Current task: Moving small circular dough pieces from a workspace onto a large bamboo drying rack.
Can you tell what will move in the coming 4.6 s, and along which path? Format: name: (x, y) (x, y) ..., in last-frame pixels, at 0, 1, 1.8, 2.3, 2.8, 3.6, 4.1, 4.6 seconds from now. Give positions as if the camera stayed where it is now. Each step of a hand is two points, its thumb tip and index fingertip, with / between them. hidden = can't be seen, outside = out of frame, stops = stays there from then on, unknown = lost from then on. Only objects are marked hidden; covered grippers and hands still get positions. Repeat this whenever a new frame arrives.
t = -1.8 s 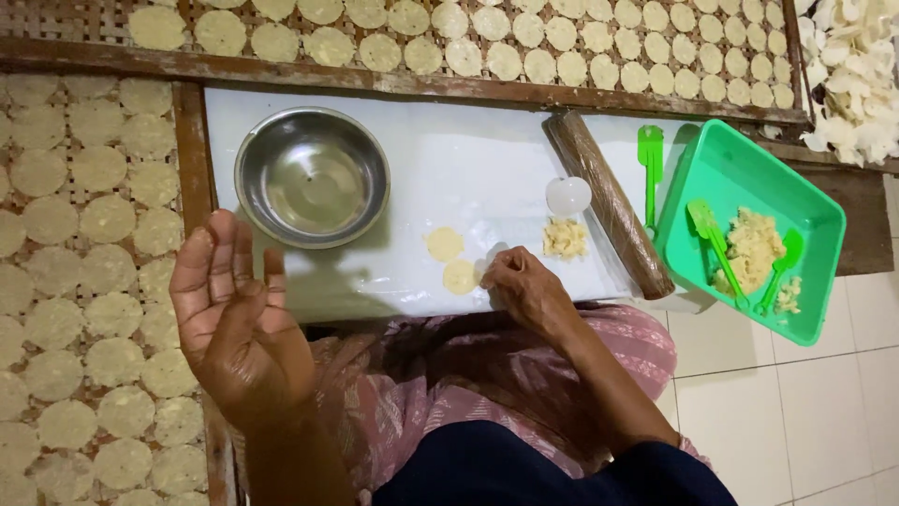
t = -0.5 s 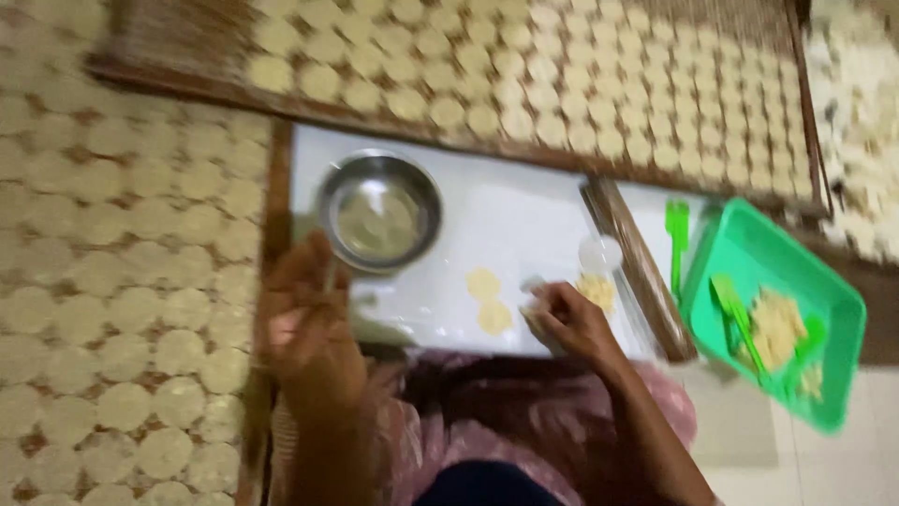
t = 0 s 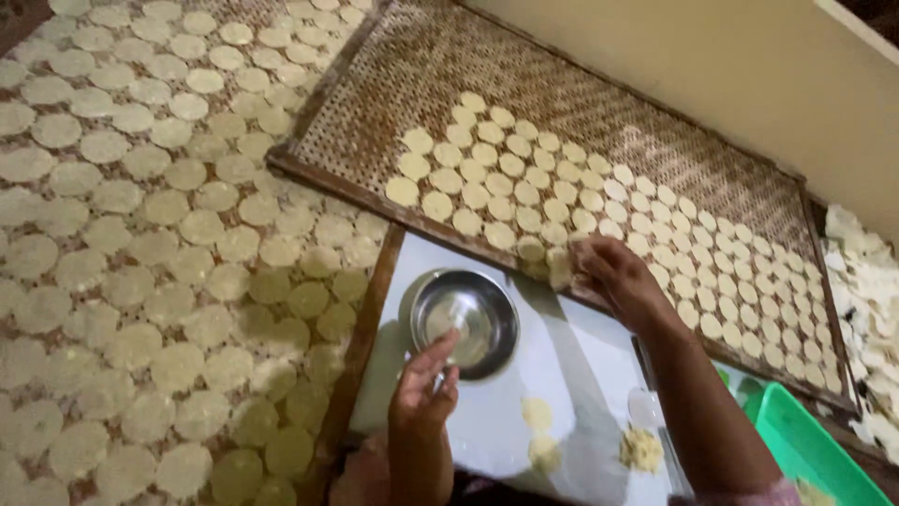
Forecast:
round dough disc: (559, 267) (432, 105) (423, 91) (428, 110) stops
round dough disc: (537, 413) (537, 413) (537, 413) (537, 413) (537, 413) (537, 413) (533, 394) (534, 389)
left hand: (456, 391)/(453, 345) (461, 393)/(461, 374) (463, 395)/(464, 380) (461, 396)/(461, 379) (441, 417)/(456, 390) (435, 396)/(414, 346) (449, 400)/(429, 350) (446, 401)/(431, 348)
right hand: (586, 255)/(573, 247) (455, 108)/(449, 90) (448, 84)/(439, 63) (455, 109)/(447, 103) (476, 122)/(462, 109) (550, 402)/(558, 397) (530, 406)/(540, 384) (526, 404)/(537, 378)

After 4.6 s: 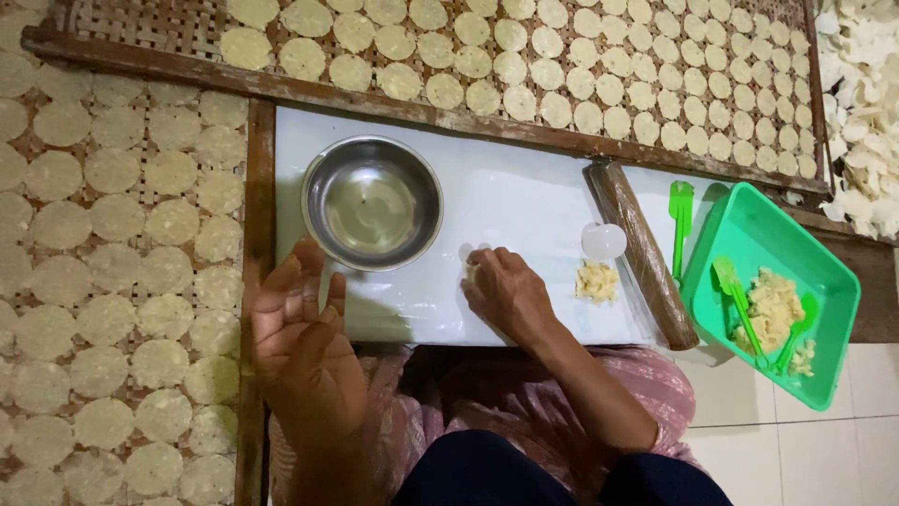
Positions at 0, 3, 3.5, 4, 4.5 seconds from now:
round dough disc: (472, 271) outside stops
left hand: (334, 322)/(298, 265) (390, 294)/(380, 279) (266, 351)/(217, 295) (266, 325)/(212, 264) (272, 307)/(223, 255)
right hand: (468, 286)/(476, 257) outside (567, 217)/(584, 218) (490, 327)/(505, 298) (503, 312)/(499, 294)

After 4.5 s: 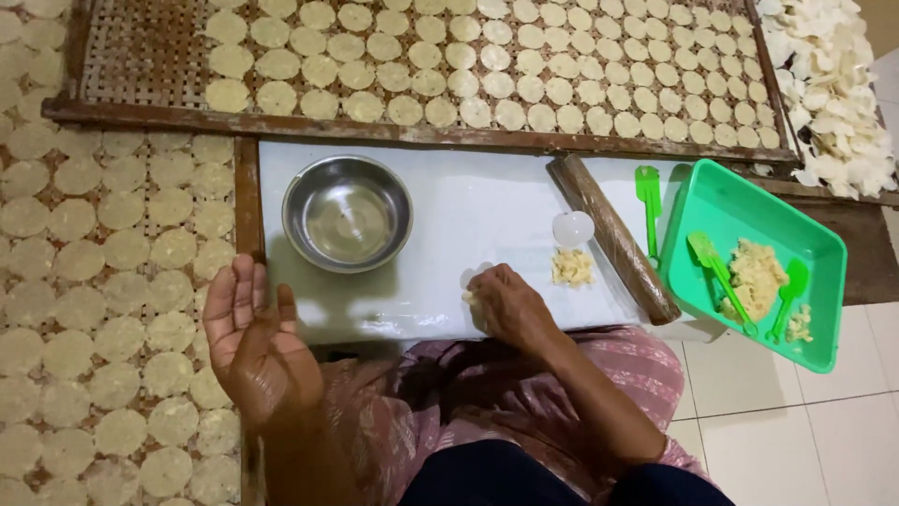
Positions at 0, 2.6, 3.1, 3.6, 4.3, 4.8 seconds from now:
round dough disc: (471, 297) outside outside stops
small pile of dough scraps: (572, 267) (572, 267) (572, 267) (572, 267) (572, 267) (529, 262)
right hand: (479, 303)/(472, 287) outside outside outside (748, 297)/(746, 271) (509, 282)/(506, 252)

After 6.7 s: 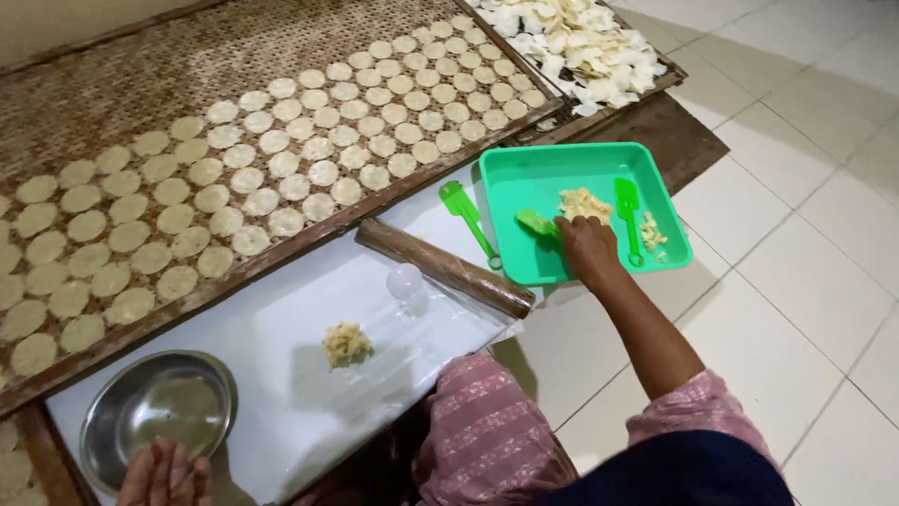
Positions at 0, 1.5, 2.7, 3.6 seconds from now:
green plastic spatula with dough residue: (549, 231) (608, 253) (602, 246) (598, 262)
left hand: (150, 474)/(156, 443) (230, 460)/(227, 424) (225, 470)/(220, 434) (228, 469)/(221, 437)
right hand: (563, 235)/(561, 222) (630, 265)/(620, 262) (615, 252)/(612, 256) (605, 257)/(617, 272)

